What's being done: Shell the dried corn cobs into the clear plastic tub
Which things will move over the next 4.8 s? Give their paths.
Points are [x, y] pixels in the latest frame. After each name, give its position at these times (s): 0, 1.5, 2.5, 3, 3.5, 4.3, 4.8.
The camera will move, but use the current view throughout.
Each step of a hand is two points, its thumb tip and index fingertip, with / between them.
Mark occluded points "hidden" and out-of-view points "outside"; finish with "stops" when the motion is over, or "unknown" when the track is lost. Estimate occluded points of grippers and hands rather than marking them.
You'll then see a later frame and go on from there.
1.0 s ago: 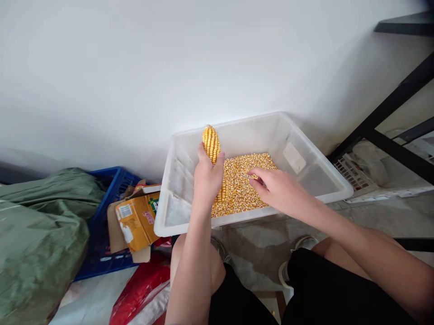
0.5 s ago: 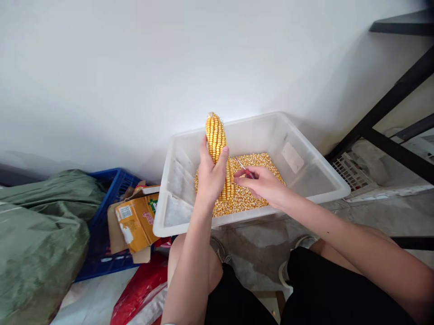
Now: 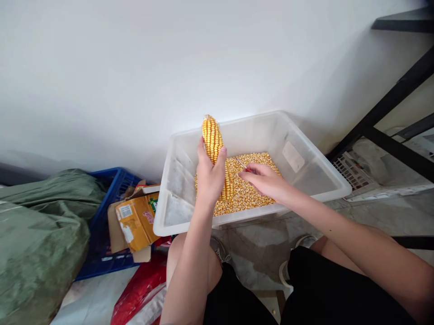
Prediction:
small metal pick tool: [248, 172] [259, 183] [255, 196] [246, 193] [253, 177] [251, 173] [257, 188]
left hand: [224, 149]/[207, 134] [226, 150]/[208, 135] [234, 154]/[216, 134] [227, 151]/[207, 136] [221, 149]/[200, 137] stops
right hand: [239, 174]/[248, 181] [255, 188]/[251, 193] [253, 196]/[269, 209] [248, 194]/[255, 208] [251, 180]/[254, 190] [247, 176]/[244, 179] [253, 192]/[243, 192]

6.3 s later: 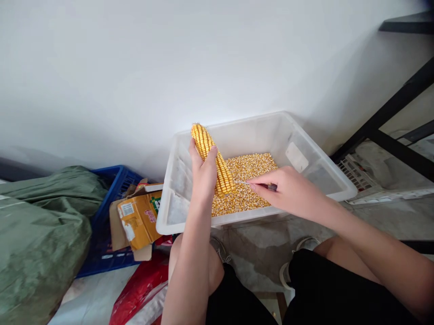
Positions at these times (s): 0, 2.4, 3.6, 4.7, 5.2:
yellow dried corn cob: [213, 160] hidden [243, 153] [261, 165] [263, 163]
small metal pick tool: [258, 184] [256, 172] [266, 201] stops
right hand: [255, 186]/[249, 191] [254, 171]/[246, 168] [246, 159]/[243, 166] [259, 143]/[253, 151] [262, 142]/[256, 148]

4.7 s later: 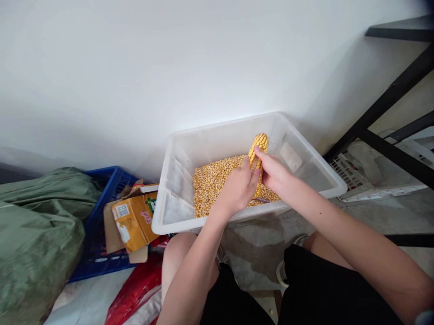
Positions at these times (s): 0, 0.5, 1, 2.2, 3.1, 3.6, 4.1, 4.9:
yellow dried corn cob: [256, 164] [258, 162] [240, 153] [236, 168] [224, 162] [235, 162] [230, 165] [221, 160]
left hand: [263, 169]/[260, 164] [260, 165]/[257, 156] [238, 158]/[227, 142] [240, 135]/[224, 137] [217, 132]/[206, 138] [249, 138]/[233, 141] [243, 139]/[228, 145] [221, 135]/[214, 138]
right hand: [254, 142]/[248, 151] [257, 142]/[251, 148] [260, 144]/[263, 151] [234, 143]/[226, 150] [236, 151]/[229, 154] [235, 149]/[227, 154] [228, 151]/[223, 157] [230, 158]/[227, 163]

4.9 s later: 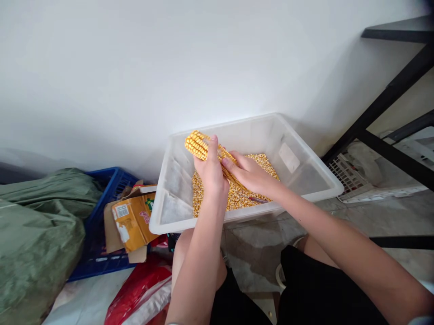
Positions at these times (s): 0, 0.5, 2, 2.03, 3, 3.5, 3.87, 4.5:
yellow dried corn cob: [216, 161] [224, 157] [221, 157] [221, 157] [224, 159] [223, 156] [231, 160] [225, 162]
left hand: [216, 137]/[210, 140] [244, 145]/[227, 145] [227, 137]/[223, 141] [228, 137]/[224, 140] [233, 141]/[226, 146] [234, 141]/[227, 143] [244, 146]/[236, 148] [236, 144]/[229, 147]
right hand: [226, 159]/[223, 164] [232, 150]/[220, 156] [233, 151]/[234, 149] [234, 152]/[234, 147] [234, 155]/[238, 154] [233, 160]/[231, 155] [242, 168]/[240, 159] [242, 164]/[238, 161]

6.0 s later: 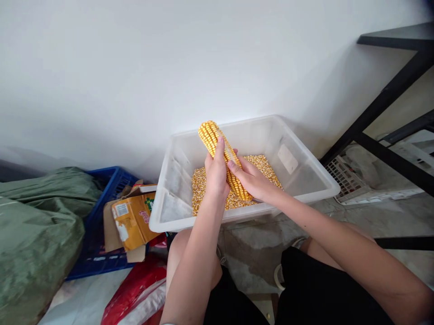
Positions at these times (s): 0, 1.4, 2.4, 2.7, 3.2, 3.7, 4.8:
yellow dried corn cob: [226, 162] [221, 154] [235, 162] [234, 162] [232, 159] [226, 157] [247, 160]
left hand: [224, 137]/[227, 141] [229, 140]/[228, 144] [243, 147]/[246, 156] [241, 146]/[245, 155] [241, 147]/[240, 155] [232, 143]/[234, 150] [255, 159]/[252, 151]
right hand: [230, 162]/[221, 159] [235, 160]/[233, 151] [247, 172]/[241, 169] [246, 169]/[242, 169] [242, 170]/[242, 169] [255, 160]/[249, 157] [260, 131]/[244, 139]

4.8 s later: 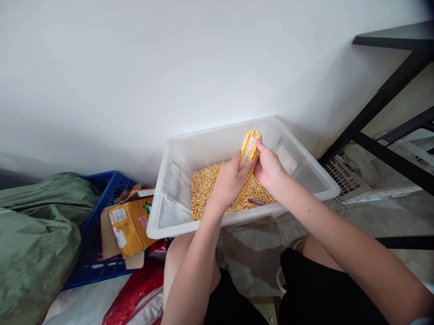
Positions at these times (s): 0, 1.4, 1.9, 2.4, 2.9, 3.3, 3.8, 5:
yellow dried corn cob: [246, 162] [243, 165] [248, 155] [217, 147] [218, 152] [221, 148] [217, 145] [209, 159]
left hand: [255, 161]/[251, 153] [242, 156]/[247, 157] [249, 174]/[242, 152] [225, 140]/[227, 144] [220, 139]/[225, 143] [242, 146]/[233, 143] [246, 150]/[231, 145] [226, 149]/[219, 154]
right hand: [259, 133]/[243, 141] [246, 143]/[241, 146] [249, 149]/[257, 135] [246, 144]/[239, 146] [231, 154]/[229, 168] [234, 151]/[233, 166] [234, 153]/[221, 159] [237, 155]/[233, 160]

